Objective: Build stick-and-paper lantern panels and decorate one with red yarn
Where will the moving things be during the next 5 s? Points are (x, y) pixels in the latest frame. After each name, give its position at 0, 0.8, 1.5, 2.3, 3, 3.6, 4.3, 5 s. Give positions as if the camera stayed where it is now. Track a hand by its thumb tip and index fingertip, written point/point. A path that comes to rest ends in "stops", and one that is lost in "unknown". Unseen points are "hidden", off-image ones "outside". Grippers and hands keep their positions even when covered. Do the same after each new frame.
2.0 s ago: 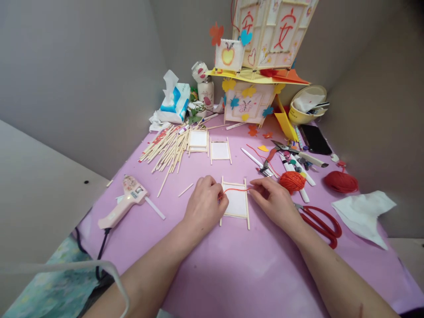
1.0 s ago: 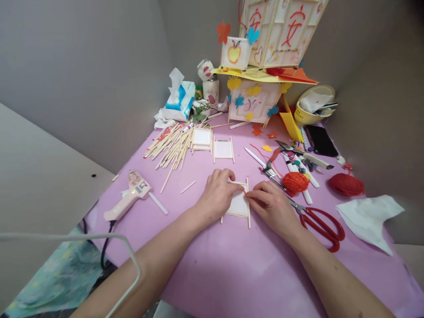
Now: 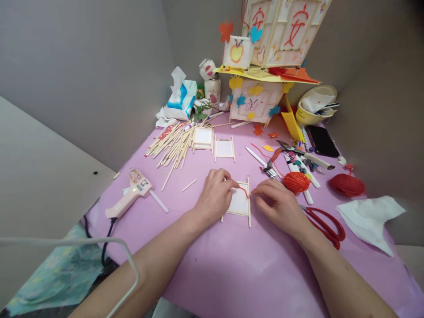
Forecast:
short red yarn piece: (242, 188) (242, 189) (242, 189) (240, 188) (233, 187) (234, 187) (236, 187) (241, 188)
left hand: (227, 188)/(239, 188) (226, 189)/(238, 190) (226, 189)/(238, 190) (225, 187)/(236, 187) (219, 184)/(226, 184) (221, 200)/(221, 208) (228, 197)/(229, 203) (229, 192)/(238, 189)
right hand: (258, 196)/(250, 196) (253, 203)/(242, 201) (253, 203)/(243, 202) (255, 200)/(244, 197) (254, 202)/(245, 200) (249, 206)/(241, 203) (237, 206)/(233, 208) (240, 204)/(236, 205)

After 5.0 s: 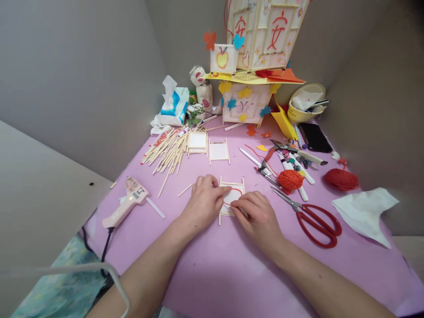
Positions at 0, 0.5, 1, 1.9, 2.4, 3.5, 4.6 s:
left hand: (224, 194)/(234, 191) (222, 191)/(232, 187) (219, 191)/(229, 191) (218, 191)/(228, 196) (216, 192)/(228, 195) (222, 199)/(232, 207) (224, 204)/(240, 208)
right hand: (235, 206)/(231, 207) (234, 206)/(231, 208) (236, 205)/(233, 207) (241, 202)/(238, 205) (242, 202)/(240, 206) (241, 205)/(241, 209) (244, 201)/(239, 203)

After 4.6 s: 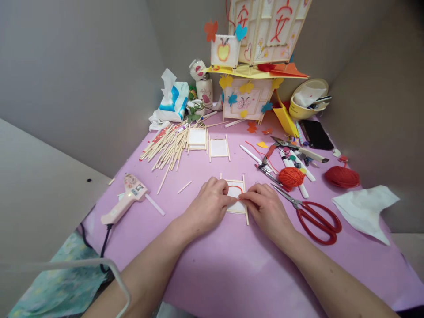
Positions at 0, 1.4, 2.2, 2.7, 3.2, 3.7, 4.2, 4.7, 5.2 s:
left hand: (224, 201)/(240, 205) (226, 202)/(240, 206) (227, 200)/(241, 199) (217, 191)/(229, 196) (220, 192)/(225, 200) (224, 192)/(233, 189) (233, 203)/(239, 206) (235, 201)/(241, 201) (240, 197)/(245, 187)
right hand: (244, 199)/(239, 200) (245, 197)/(239, 192) (245, 197)/(238, 192) (245, 197)/(237, 191) (245, 198)/(238, 191) (246, 197)/(239, 191) (247, 197)/(239, 191) (247, 197)/(240, 191) (249, 198)/(243, 182)

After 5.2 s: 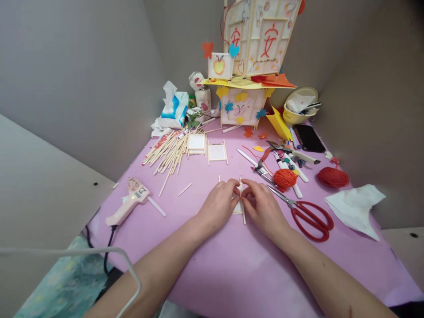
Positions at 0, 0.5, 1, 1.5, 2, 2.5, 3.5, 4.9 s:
red-handled scissors: (305, 214) (305, 214) (299, 216) (284, 225) (273, 222) (271, 219) stops
left hand: (237, 198)/(242, 188) (240, 197)/(241, 198) (240, 198)/(240, 200) (239, 197)/(239, 198) stops
right hand: (245, 198)/(240, 183) (266, 203)/(262, 192) (309, 226)/(309, 223) (287, 234)/(287, 227) (275, 231)/(275, 219) (274, 226)/(274, 218) (274, 221)/(276, 219) (273, 220)/(273, 220)

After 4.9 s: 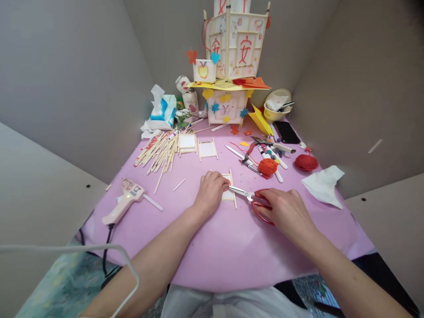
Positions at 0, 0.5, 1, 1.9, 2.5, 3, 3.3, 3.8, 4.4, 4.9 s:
red-handled scissors: (256, 200) (269, 194) (279, 190) (285, 193) stops
left hand: (227, 185)/(229, 187) (230, 185)/(233, 187) (267, 199)/(262, 202) (219, 199)/(227, 191) (217, 201)/(226, 188) (215, 198)/(225, 187) stops
right hand: (259, 202)/(259, 202) (270, 199)/(273, 192) (282, 195)/(284, 188) (235, 193)/(228, 189) (233, 193)/(226, 188) (236, 191)/(229, 184) (233, 194)/(225, 189) (233, 194)/(225, 188) stops

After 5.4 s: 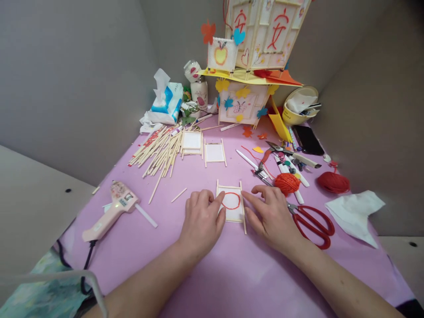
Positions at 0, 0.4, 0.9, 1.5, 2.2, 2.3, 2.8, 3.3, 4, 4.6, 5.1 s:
loose strand of orange-red yarn: (248, 151) (248, 151) (248, 151) (248, 151) (248, 151) (248, 151) (248, 151) (248, 151) (246, 177) (242, 201) (247, 188)
left hand: (220, 208)/(225, 194) (225, 209)/(225, 196) (228, 209)/(228, 193) (223, 206)/(224, 191) (221, 207)/(225, 195) (222, 207)/(225, 194) (222, 204)/(227, 190) (207, 191)/(209, 202) (221, 199)/(225, 192) (240, 203)/(241, 205) (224, 194)/(226, 197)
right hand: (247, 208)/(242, 194) (243, 208)/(238, 197) (239, 209)/(233, 194) (243, 207)/(237, 193) (244, 212)/(237, 206) (244, 213)/(238, 207) (250, 210)/(243, 203) (257, 149)/(255, 151) (251, 179)/(250, 182) (251, 202)/(247, 206) (306, 195)/(304, 185)

